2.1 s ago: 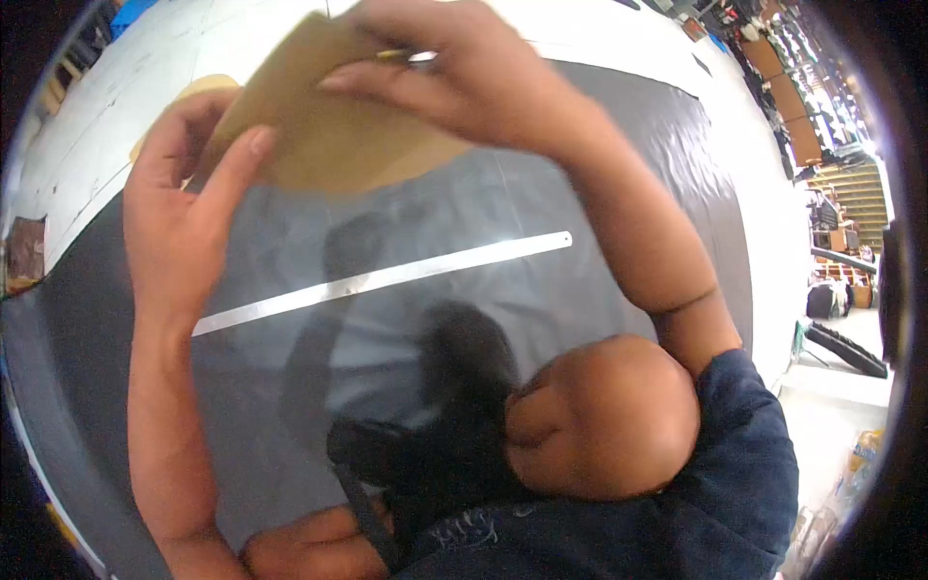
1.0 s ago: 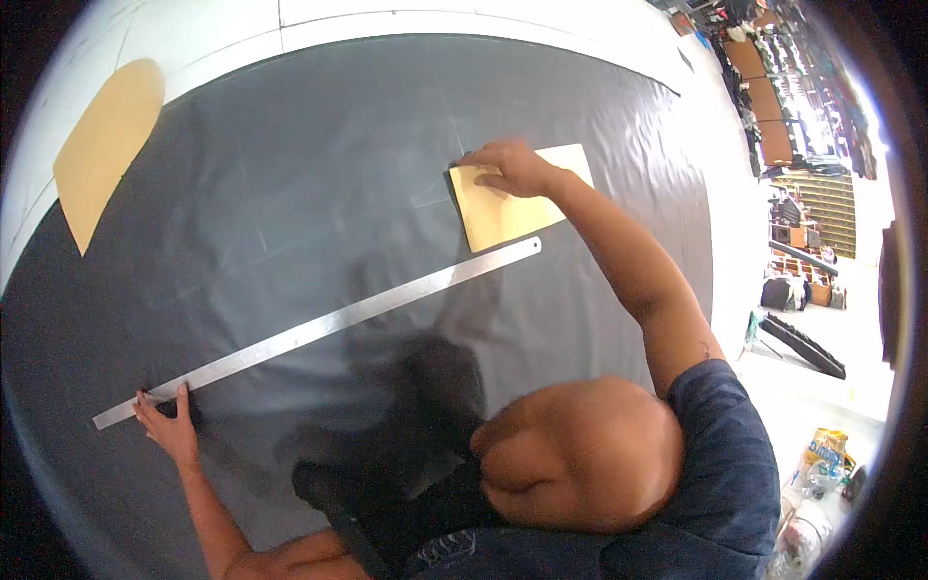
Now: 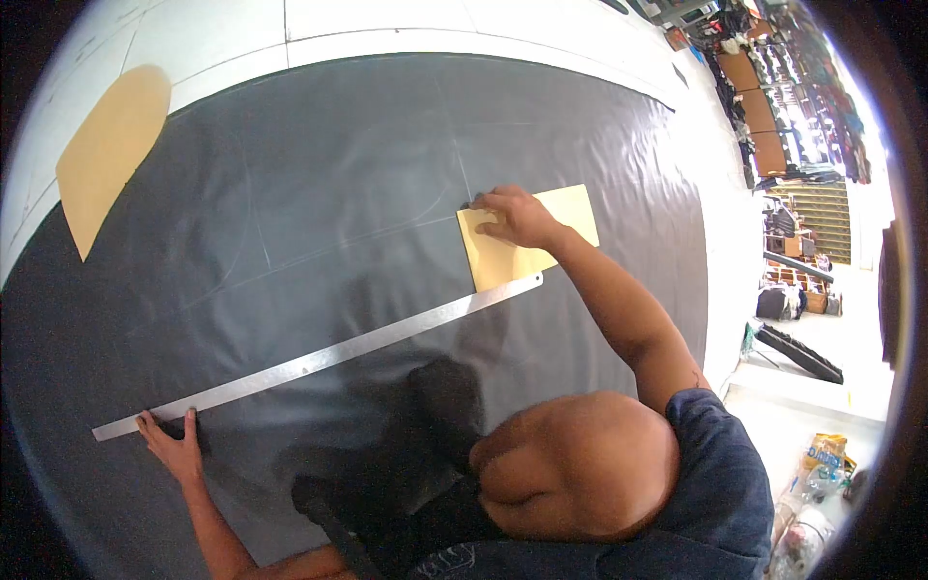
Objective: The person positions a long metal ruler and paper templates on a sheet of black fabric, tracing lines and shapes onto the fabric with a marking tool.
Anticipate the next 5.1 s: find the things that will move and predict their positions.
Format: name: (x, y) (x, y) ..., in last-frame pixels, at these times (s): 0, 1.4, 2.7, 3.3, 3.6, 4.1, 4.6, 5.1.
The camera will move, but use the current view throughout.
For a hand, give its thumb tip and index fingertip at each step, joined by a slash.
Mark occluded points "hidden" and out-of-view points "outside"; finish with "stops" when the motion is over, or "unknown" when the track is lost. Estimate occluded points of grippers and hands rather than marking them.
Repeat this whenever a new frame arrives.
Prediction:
long metal ruler: hidden (223, 396) hidden (234, 393) (297, 367) (310, 360) stops
rectangular yellow paper template: (531, 239) (225, 326) (216, 346) (297, 296) (495, 245) (534, 233) stops
small marking pen: hidden (141, 297) hidden (209, 281) (442, 210) (499, 201) hidden hidden
right hand: (483, 229)/(475, 206) (147, 326)/(149, 305) (144, 349)/(142, 331) (214, 301)/(211, 279) (438, 228)/(437, 206) (492, 214)/(490, 199) (488, 228)/(481, 208) (487, 228)/(483, 209)

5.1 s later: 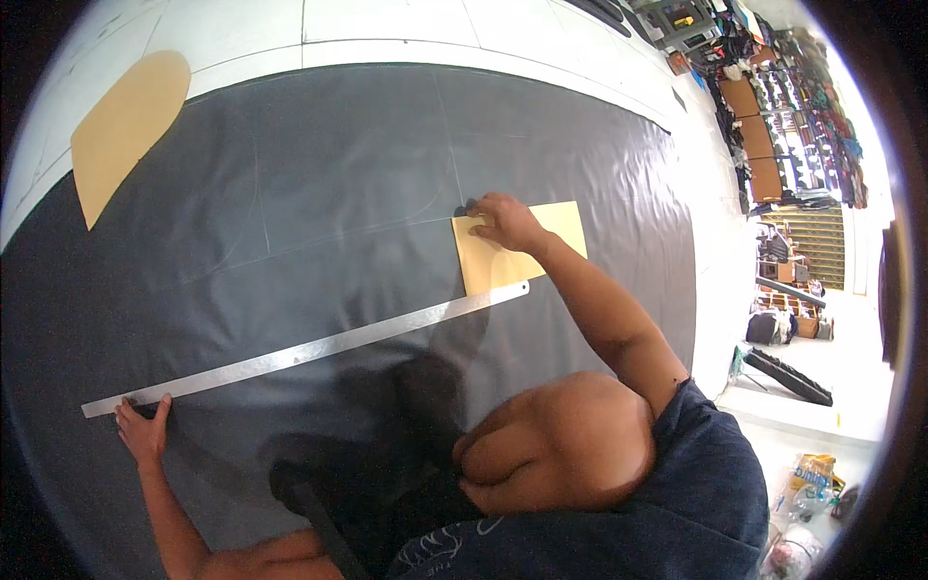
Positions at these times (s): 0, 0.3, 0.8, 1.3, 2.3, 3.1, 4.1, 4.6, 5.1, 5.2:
long metal ruler: (297, 354) (298, 355) (297, 355) (297, 354) (291, 355) (253, 363) (231, 372) (240, 362) (283, 344) (281, 343)
rectangular yellow paper template: (522, 248) (521, 248) (522, 248) (529, 231) (531, 221) stops
small marking pen: hidden hidden hidden (505, 191) (501, 289) hidden hidden hidden hidden (467, 309)
right hand: (475, 231)/(472, 213) (475, 232)/(472, 215) (475, 229)/(474, 213) (496, 199)/(500, 188) (496, 289)/(498, 290) (330, 346)/(322, 341) (135, 394)/(133, 392) (351, 344)/(340, 343) (479, 313)/(472, 297) (474, 327)/(465, 302)

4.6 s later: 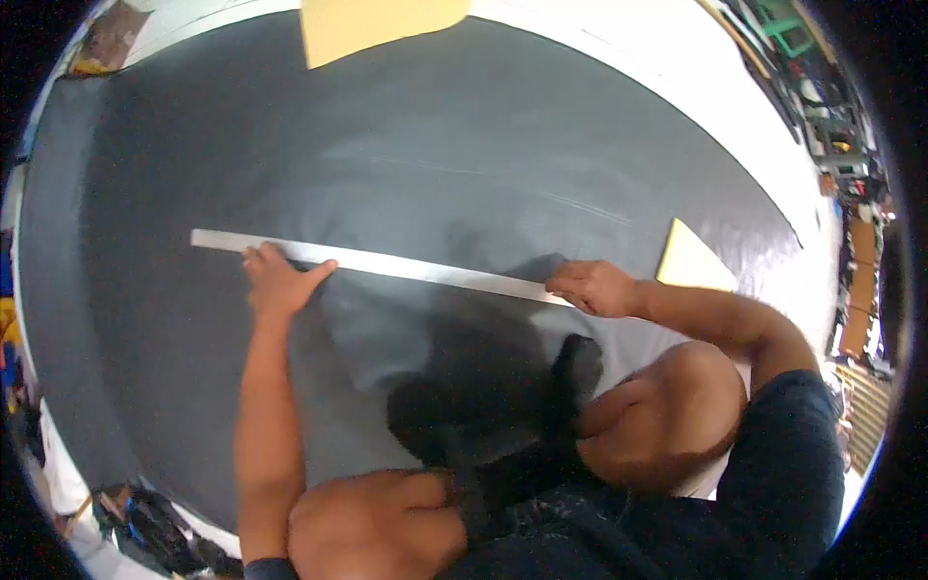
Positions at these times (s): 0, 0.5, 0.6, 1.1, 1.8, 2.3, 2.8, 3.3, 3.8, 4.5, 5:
long metal ruler: (403, 268) (445, 272) (447, 271) (443, 344) (448, 357) (461, 355) (461, 355) (461, 355) (419, 329) (397, 317) (397, 321)
rectangular yellow paper template: (695, 267) (695, 267) (695, 267) (695, 267) (695, 267) (692, 277) (693, 274) (683, 289) (561, 291) (389, 292) (394, 291)
small marking pen: hidden hidden (639, 315) (679, 298) (744, 268) hidden hidden hidden (541, 248) (329, 246) hidden
left hand: (330, 267)/(263, 245) (324, 261)/(263, 236) (316, 260)/(261, 236) (304, 319)/(270, 305) (301, 318)/(267, 305) (279, 366)/(248, 352) (325, 543)/(301, 518) (316, 384)/(285, 366) (300, 331)/(257, 320) (312, 342)/(257, 322) unknown
right hand: (560, 298)/(551, 293) (645, 323)/(643, 308) (638, 332)/(640, 309) (630, 378)/(635, 362) (735, 276)/(735, 270) (676, 263)/(693, 220) (676, 259)/(691, 225) (669, 274)/(683, 240) (527, 267)/(534, 245) (324, 263)/(330, 238) (325, 265)/(327, 238)

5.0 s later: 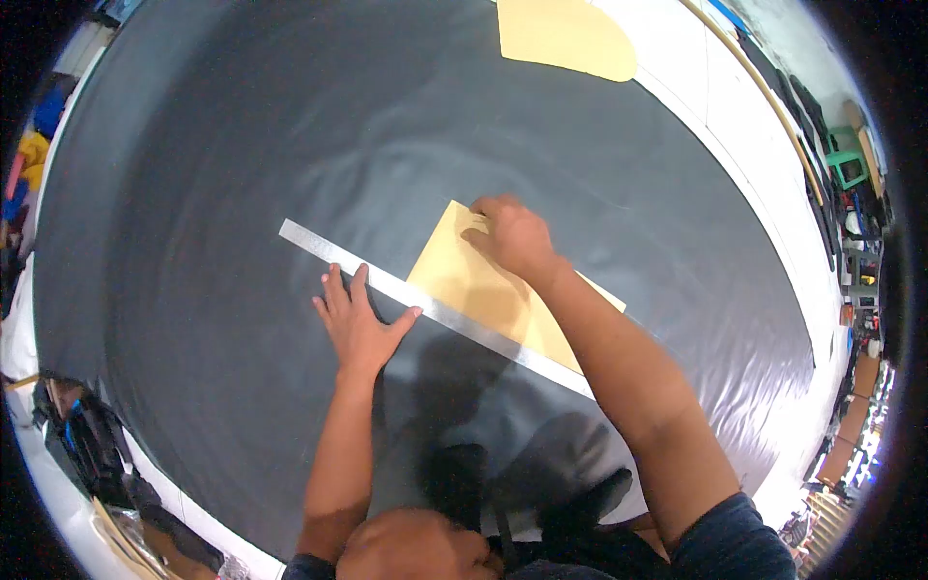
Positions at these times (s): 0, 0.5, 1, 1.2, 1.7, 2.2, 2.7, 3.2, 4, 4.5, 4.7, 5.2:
long metal ruler: (473, 328) (473, 332) (472, 332) (488, 340) (519, 358) (516, 362) (516, 365) (514, 367) (518, 366) (517, 369) (502, 356) (468, 332)
rectangular yellow paper template: (513, 290) (518, 288) (519, 289) (578, 312) (712, 410) (715, 414) (714, 415) (712, 416) (713, 415) (705, 391) (651, 358) (529, 301)
small marking pen: hidden hidden hidden hidden (718, 375) hidden hidden hidden hidden (705, 355) (642, 298) (495, 229)
right hand: (471, 235)/(478, 211) (473, 235)/(479, 212) (477, 235)/(484, 212) (550, 265)/(555, 238) (706, 387)/(714, 369) (706, 388)/(713, 373) (705, 390)/(711, 376) (704, 392)/(710, 378) (704, 390)/(711, 374) (698, 364)/(699, 349) (632, 308)/(633, 293) (491, 237)/(497, 227)

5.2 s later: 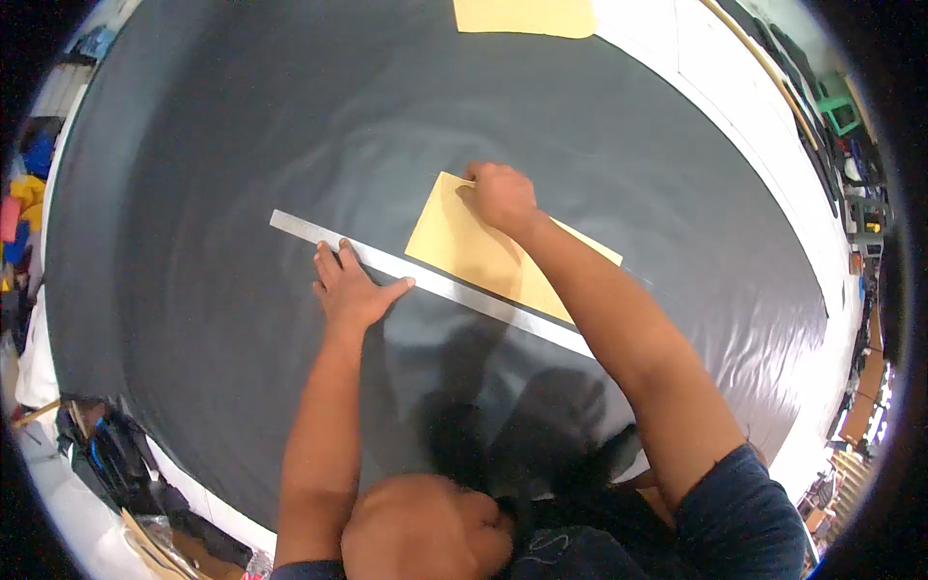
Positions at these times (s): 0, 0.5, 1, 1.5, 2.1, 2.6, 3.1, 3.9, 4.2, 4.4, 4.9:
long metal ruler: (464, 294) (465, 295) (467, 296) (467, 297) (468, 297) (481, 303) (529, 325) (517, 323) stops
rectangular yellow paper template: (510, 249) (505, 251) (510, 248) (510, 250) (511, 249) (542, 258) (726, 359) (727, 368) (728, 369) (727, 368) (736, 356)
small marking pen: (468, 184) (458, 189) hidden hidden hidden hidden (721, 318) (720, 326) (718, 326) (718, 325) (660, 266)
right hand: (465, 192)/(471, 183) (457, 198)/(465, 187) (459, 200)/(464, 186) (459, 200)/(465, 188) (458, 201)/(464, 188) (489, 210)/(496, 197) (711, 325)/(714, 311) (712, 334)/(718, 323) (712, 334)/(717, 322) (715, 333)/(720, 321) (664, 267)/(666, 268)

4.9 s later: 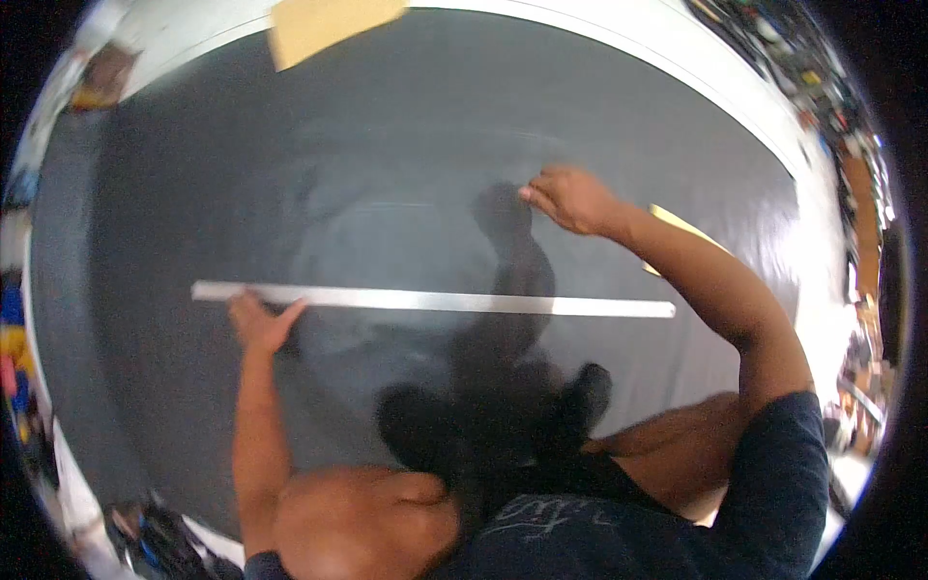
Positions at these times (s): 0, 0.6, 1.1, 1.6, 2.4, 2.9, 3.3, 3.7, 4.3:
long metal ruler: (428, 300) (389, 300) (352, 300) (402, 301) (437, 304) (421, 307) (413, 306) (394, 305) (370, 302)
small marking pen: (525, 196) (272, 285) (418, 294) (565, 302) (649, 309) (580, 306) (525, 310) hidden hidden
right hand: (525, 195)/(537, 194) (264, 285)/(268, 282) (294, 295)/(297, 289) (557, 300)/(562, 299) (645, 302)/(645, 304) (573, 303)/(577, 302) (519, 311)/(517, 300) (415, 316)/(400, 301) (401, 310)/(392, 299)

